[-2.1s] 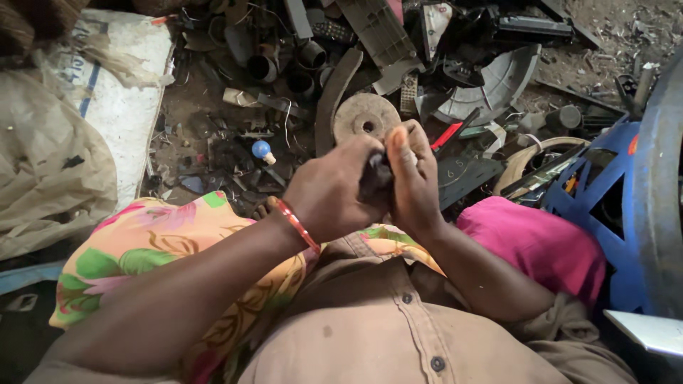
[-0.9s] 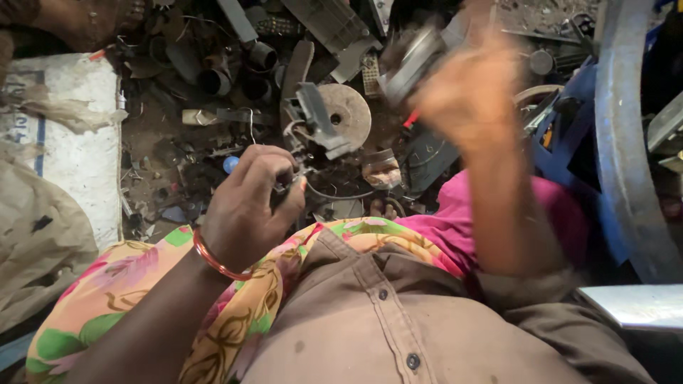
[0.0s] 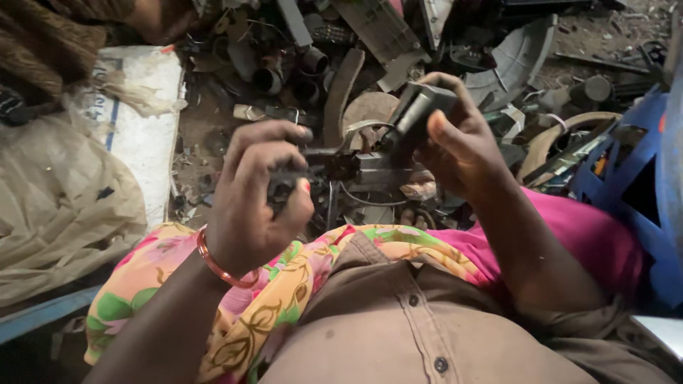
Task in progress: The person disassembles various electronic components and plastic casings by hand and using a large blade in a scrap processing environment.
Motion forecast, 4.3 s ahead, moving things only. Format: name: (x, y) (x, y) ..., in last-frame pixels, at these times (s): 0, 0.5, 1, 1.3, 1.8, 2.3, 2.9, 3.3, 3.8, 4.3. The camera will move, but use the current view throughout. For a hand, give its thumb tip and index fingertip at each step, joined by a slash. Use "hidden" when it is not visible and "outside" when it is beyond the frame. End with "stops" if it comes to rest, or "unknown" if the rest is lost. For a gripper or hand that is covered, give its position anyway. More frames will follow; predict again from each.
black and orange gun-shaped electrical device: (379, 149) (349, 125) (338, 124) (338, 131) (342, 157) (335, 128) (324, 114) (332, 95) (349, 113) (365, 135)
left hand: (300, 186)/(293, 162) (322, 168)/(306, 143) (304, 152)/(299, 138) (310, 155)/(295, 122) (309, 155)/(298, 135) (299, 145)/(285, 128) (287, 114)/(269, 111) (296, 115)/(284, 113) (287, 153)/(304, 116) (308, 166)/(309, 135)
right hand: (438, 113)/(424, 82) (394, 150)/(428, 108) (373, 162)/(390, 112) (370, 157)/(395, 117) (363, 182)/(376, 128) (363, 153)/(376, 128) (351, 182)/(344, 180) (363, 164)/(364, 160) (377, 172)/(391, 111) (417, 105)/(377, 121)

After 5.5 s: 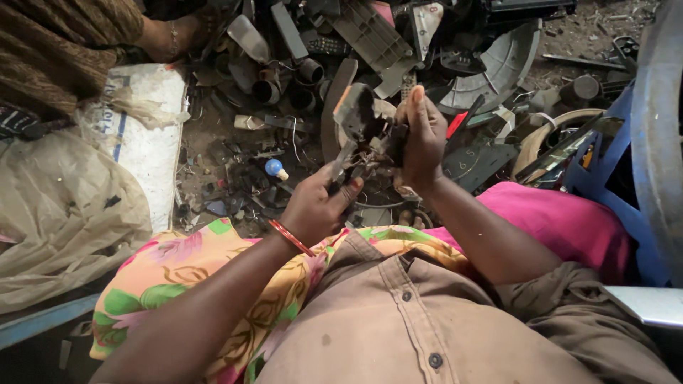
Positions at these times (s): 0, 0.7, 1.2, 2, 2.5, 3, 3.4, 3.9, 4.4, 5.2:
black and orange gun-shaped electrical device: (365, 133) (339, 131) (367, 113) (364, 136) (388, 110) (399, 94) (382, 109) stops
large curved blade: (332, 112) (332, 112) (332, 112) (332, 112) (330, 112) (335, 109) (330, 79) (347, 122) (284, 45) (340, 65)
left hand: (359, 184)/(359, 166) (305, 165)/(302, 155) (330, 132)/(322, 137) (344, 143)/(353, 156) (338, 187)/(321, 183) (341, 185)/(336, 182) (314, 170)/(305, 159) (315, 202)/(306, 194) (302, 139)/(298, 148) (321, 152)/(310, 153)
right hand: (417, 93)/(404, 120) (367, 137)/(355, 92) (404, 58)/(403, 81) (382, 135)/(381, 117) (401, 126)/(410, 115) (395, 119)/(407, 112) (384, 123)/(403, 119) (383, 128)/(399, 125) (377, 128)/(400, 112) (379, 128)/(393, 112)

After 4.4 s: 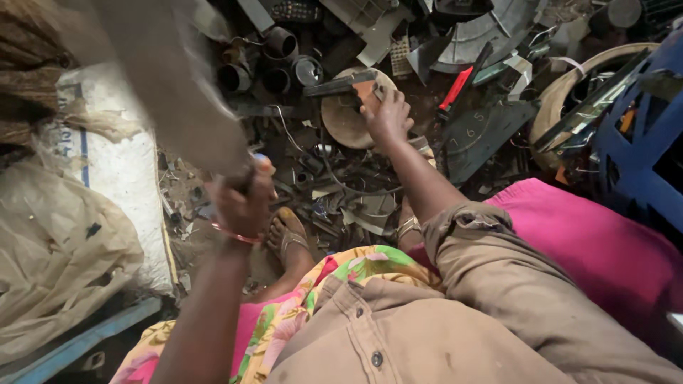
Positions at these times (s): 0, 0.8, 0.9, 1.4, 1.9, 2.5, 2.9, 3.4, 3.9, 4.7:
black and orange gun-shaped electrical device: (357, 86) (361, 89) (361, 83) (374, 86) (365, 87) (368, 84) (373, 86) (374, 91) (364, 79) (206, 104)
large curved blade: (187, 101) (284, 102) (281, 105) (319, 141) (267, 103) (190, 89) (307, 125) (313, 134) (269, 137) (283, 140)
left hand: (266, 167)/(265, 175) (290, 183)/(280, 180) (290, 179)/(277, 180) (305, 206)/(294, 206) (284, 174)/(274, 178) (261, 165)/(256, 171) (289, 194)/(275, 199) (284, 200)/(268, 204) (268, 193)/(258, 199) (174, 161)/(166, 172)
right hand: (363, 112)/(387, 87) (364, 111)/(378, 88) (365, 110)/(376, 85) (364, 111)/(378, 87) (363, 117)/(384, 88) (369, 110)/(388, 88) (370, 115)/(388, 99) (371, 114)/(392, 101) (370, 104)/(385, 98) (246, 141)/(247, 94)

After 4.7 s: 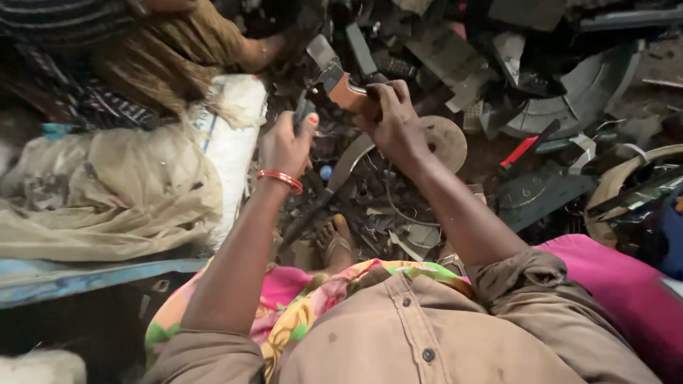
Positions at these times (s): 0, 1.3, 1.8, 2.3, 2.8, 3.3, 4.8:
black and orange gun-shaped electrical device: (344, 87) (354, 137) (290, 180) (360, 118) (446, 81) (362, 65) (370, 96)
black plastic handle piece: (303, 112) hidden (385, 131) (490, 42) hidden hidden hidden
left hand: (317, 112)/(304, 124) (359, 157)/(344, 120) (301, 179)/(282, 173) (357, 133)/(360, 127) (435, 131)/(435, 74) (387, 101)/(375, 73) (410, 148)/(378, 98)
right hand: (358, 119)/(371, 87) (355, 142)/(356, 141) (394, 119)/(397, 116) (461, 60)/(462, 46) (680, 1)/outside (394, 131)/(393, 71) (397, 131)/(383, 81)

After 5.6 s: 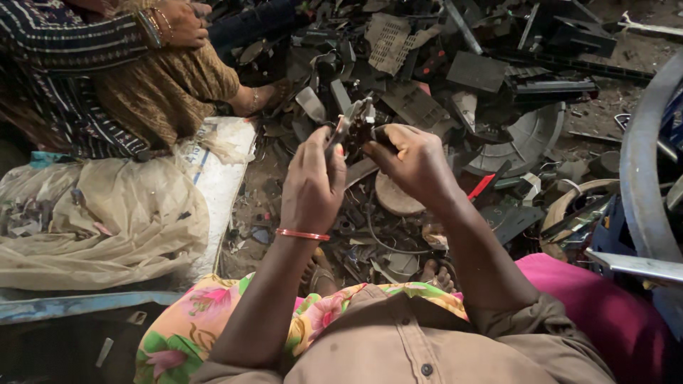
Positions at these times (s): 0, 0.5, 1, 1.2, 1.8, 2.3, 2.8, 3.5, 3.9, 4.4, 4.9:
black and orange gun-shaped electrical device: (357, 126) (351, 135) (341, 135) (347, 134) (402, 115) (421, 97) (425, 93) (431, 93) (418, 96) (381, 97) (397, 124)
black and orange plastic casing half: hidden (320, 139) (320, 133) (321, 130) (338, 137) (352, 119) (435, 63) hidden hidden outside hidden
left hand: (339, 150)/(319, 122) (291, 129)/(302, 145) (287, 144)/(301, 146) (305, 147)/(328, 144) (310, 146)/(325, 144) (332, 128)/(349, 125) (471, 35)/(481, 71) (530, 142)/(559, 92) (410, 126)/(402, 72) (361, 112)/(356, 92) (382, 144)/(386, 108)
right hand: (364, 150)/(376, 137) (382, 144)/(379, 141) (365, 145)/(366, 143) (368, 146)/(362, 149) (412, 117)/(403, 117) (433, 98)/(422, 96) (412, 96)/(407, 97) (445, 80)/(444, 72) (421, 115)/(427, 100) (391, 126)/(400, 110) (402, 120)/(408, 116)

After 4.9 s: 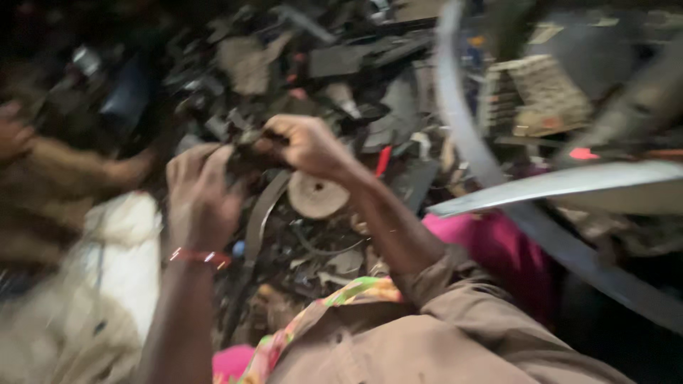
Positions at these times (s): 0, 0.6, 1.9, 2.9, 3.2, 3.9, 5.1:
black and orange gun-shaped electrical device: (254, 153) (260, 153) hidden (281, 183) (253, 210) (248, 218) (252, 217)
left hand: (248, 176)/(230, 144) (245, 171)/(238, 158) (422, 259)/(417, 246) (258, 214)/(248, 200) (237, 242)/(222, 217) (228, 231)/(220, 226) (226, 250)/(217, 236)
right hand: (257, 147)/(265, 140) (265, 152)/(265, 148) (456, 149)/(476, 132) (294, 179)/(294, 170) (275, 211)/(272, 207) (272, 228)/(276, 221) (274, 226)/(274, 210)

